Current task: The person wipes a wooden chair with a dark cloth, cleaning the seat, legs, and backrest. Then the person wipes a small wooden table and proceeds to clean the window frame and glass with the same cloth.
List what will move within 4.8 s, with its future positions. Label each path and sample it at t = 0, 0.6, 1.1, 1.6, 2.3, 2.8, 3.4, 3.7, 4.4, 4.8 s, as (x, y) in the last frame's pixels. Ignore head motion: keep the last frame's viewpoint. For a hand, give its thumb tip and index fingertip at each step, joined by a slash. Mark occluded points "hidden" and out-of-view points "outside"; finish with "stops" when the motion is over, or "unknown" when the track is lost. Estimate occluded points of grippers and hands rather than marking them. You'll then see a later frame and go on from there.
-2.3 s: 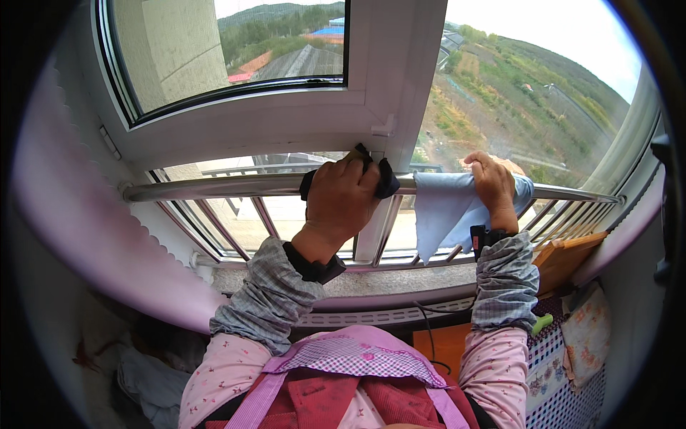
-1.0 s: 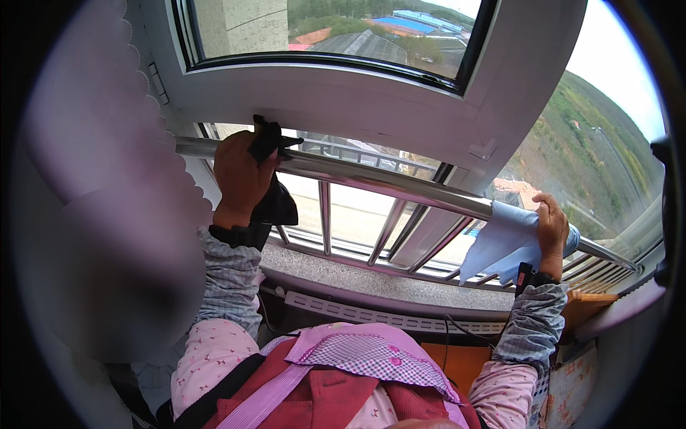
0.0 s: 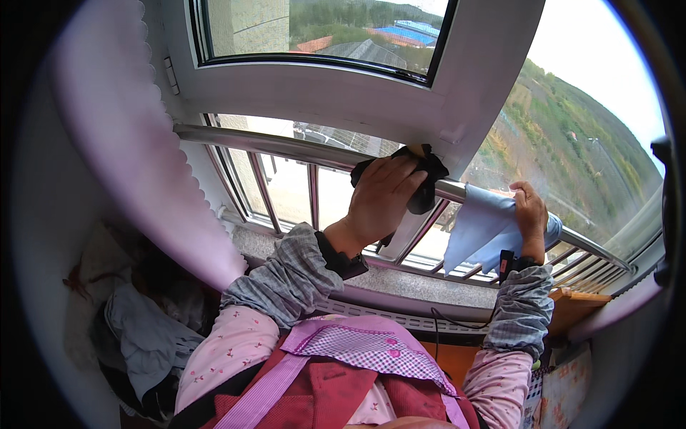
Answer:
dark cloth: (416, 180) (402, 247) (535, 55) (488, 47) (378, 102) (213, 69) (207, 3) outside outside outside
left hand: (411, 191)/(424, 168) (388, 202)/(424, 201) (311, 129)/(296, 136) (309, 131)/(293, 143) (312, 131)/(300, 143) (321, 134)/(317, 130) (319, 135)/(308, 144) (322, 142)/(311, 111) (306, 138)/(298, 148) (306, 137)/(298, 148)
right hand: (521, 190)/(513, 187) (391, 254)/(397, 216) (546, 44)/(552, 14) (481, 52)/(471, 23) (403, 131)/(378, 120) (216, 87)/(203, 87) outside (194, 90)/(187, 88) outside unknown

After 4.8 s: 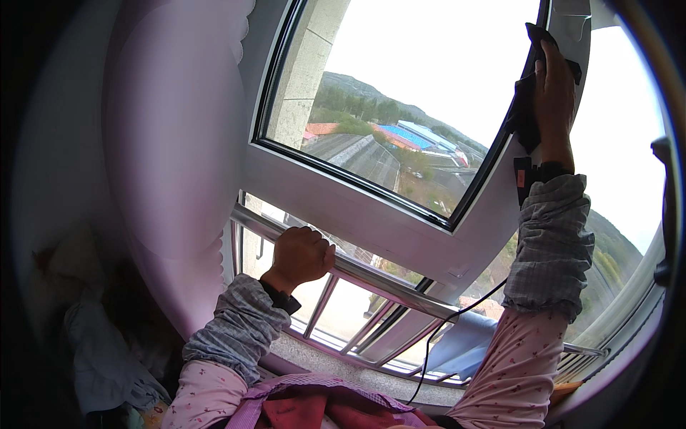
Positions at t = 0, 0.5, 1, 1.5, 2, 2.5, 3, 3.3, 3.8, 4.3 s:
dark cloth: (533, 91) (463, 77) (400, 56) (350, 11) (342, 112) (289, 130) (442, 211) (421, 167) (416, 119) (492, 16)
left hand: (330, 246)/(319, 253) (338, 247)/(325, 254) (343, 249)/(329, 255) (345, 254)/(333, 256) (347, 252)/(335, 254) (345, 250)/(331, 254) (337, 242)/(325, 248) (337, 245)/(324, 252) (338, 247)/(324, 255) (342, 252)/(329, 256)
right hand: (539, 62)/(544, 42) (468, 41)/(474, 23) (407, 39)/(395, 18) outside (345, 103)/(325, 93) (286, 147)/(271, 142) (453, 205)/(443, 181) (423, 165)/(411, 143) (420, 108)/(405, 88) outside

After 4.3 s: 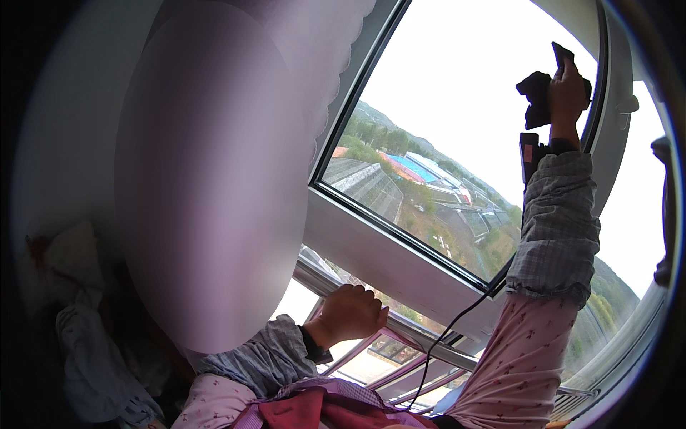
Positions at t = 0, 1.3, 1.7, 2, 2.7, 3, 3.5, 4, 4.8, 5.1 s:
dark cloth: (548, 91) (565, 374) outside outside outside outside outside outside outside outside
light blue cloth: (447, 401) (447, 401) (447, 401) (498, 392) (405, 354) (343, 350) (312, 410) (312, 410) (255, 385) (258, 387)
left hand: (383, 309)/(369, 311) (378, 307)/(364, 310) (473, 390)/(484, 374) (480, 377)/(492, 361) (344, 279)/(347, 277) (358, 289)/(356, 276) (375, 326)/(380, 305) (267, 386)/(269, 386) (248, 394)/(249, 389) (239, 393)/(237, 389)
right hand: (557, 66)/(562, 55) (585, 362)/(597, 348) outside outside outside/(499, 425) (487, 428)/(489, 422) (450, 423)/(451, 415) outside/(402, 425) outside outside

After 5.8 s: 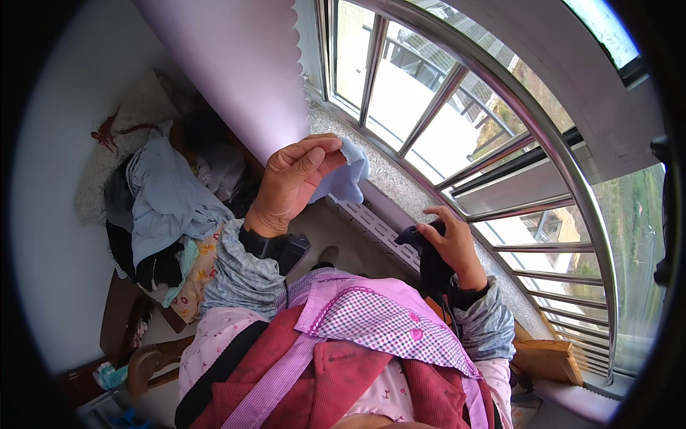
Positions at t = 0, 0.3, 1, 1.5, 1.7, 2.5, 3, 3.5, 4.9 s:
dark cloth: (429, 253) (421, 245) (596, 184) (557, 163) (555, 176) (636, 258) (579, 159) (601, 273) (540, 274)
light blue cloth: (345, 174) (441, 355) (548, 121) (496, 97) (479, 102) (458, 98) stops
left hand: (314, 153)/(332, 139) (342, 156)/(384, 124) (450, 46)/outside (450, 26)/(433, 20) (450, 20)/(405, 26) (459, 31)/(431, 32) (517, 80)/(484, 76) (510, 71)/(478, 68) (504, 62)/(474, 57)
right hand: (419, 228)/(428, 211) (403, 208)/(409, 185) (636, 152)/(625, 130) (572, 116)/(576, 107) (568, 125)/(575, 114) (665, 254)/(666, 247) (561, 157)/(572, 148) (622, 270)/(618, 268) (542, 267)/(553, 278)

